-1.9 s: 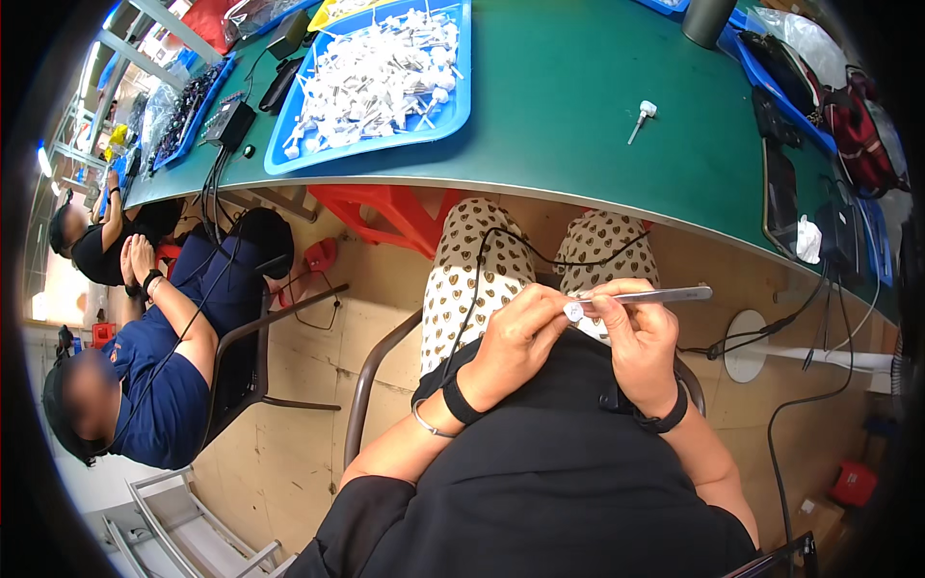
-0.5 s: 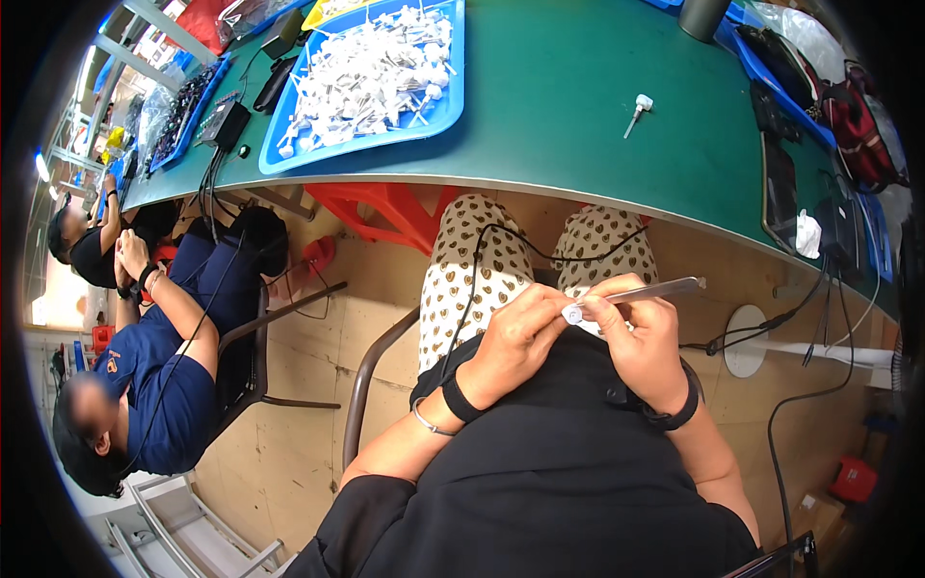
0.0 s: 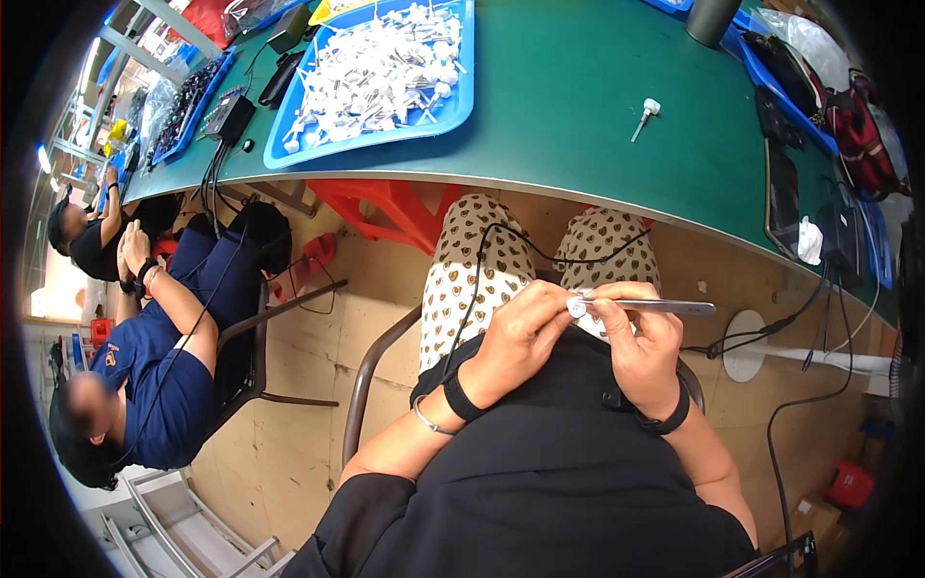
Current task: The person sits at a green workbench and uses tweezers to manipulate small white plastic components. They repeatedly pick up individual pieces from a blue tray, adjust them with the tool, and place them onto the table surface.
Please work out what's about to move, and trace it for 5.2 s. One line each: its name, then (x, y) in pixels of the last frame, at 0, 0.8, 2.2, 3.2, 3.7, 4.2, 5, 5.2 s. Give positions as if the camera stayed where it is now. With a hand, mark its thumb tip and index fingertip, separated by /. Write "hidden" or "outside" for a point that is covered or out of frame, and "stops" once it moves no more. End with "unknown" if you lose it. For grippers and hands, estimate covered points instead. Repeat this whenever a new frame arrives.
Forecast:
metal tweezers: (650, 305) (647, 306) (642, 309) (720, 290) (743, 296) (697, 292) (660, 303) (661, 301)
small white plastic component with stem: (649, 110) (649, 110) (649, 110) (649, 110) (630, 185) (601, 270) (581, 304) (583, 306)
left hand: (569, 314)/(579, 298) (571, 312)/(578, 300) (571, 316)/(581, 303) (380, 61)/(357, 30) (632, 110)/(614, 104) (591, 279)/(597, 266) (580, 309)/(578, 299) (581, 309)/(577, 302)
right hand: (595, 302)/(598, 295) (593, 301)/(596, 294) (589, 303)/(590, 302) (677, 280)/(678, 262) (699, 284)/(700, 268) (656, 287)/(655, 267) (607, 299)/(608, 290) (606, 298)/(608, 292)

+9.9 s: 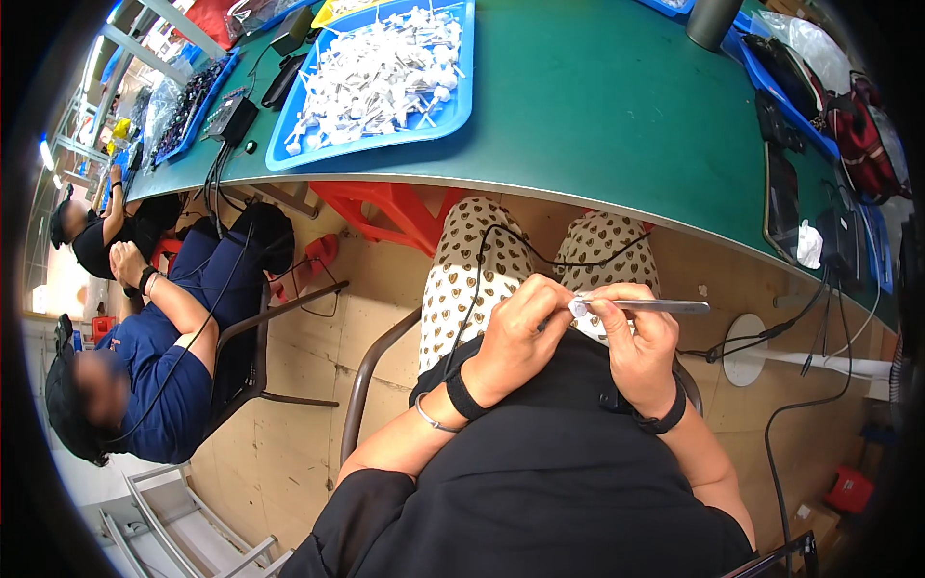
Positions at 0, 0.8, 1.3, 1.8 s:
metal tweezers: (646, 305) (639, 317) (659, 295) (692, 279)
small white plastic component with stem: (578, 306) (577, 310) (569, 301) (500, 202)
left hand: (569, 309)/(565, 306) (573, 314)/(570, 308) (568, 307)/(568, 302) (493, 206)/(490, 202)
right hand: (596, 301)/(595, 295) (585, 309)/(590, 303) (613, 295)/(612, 285) (651, 275)/(648, 267)

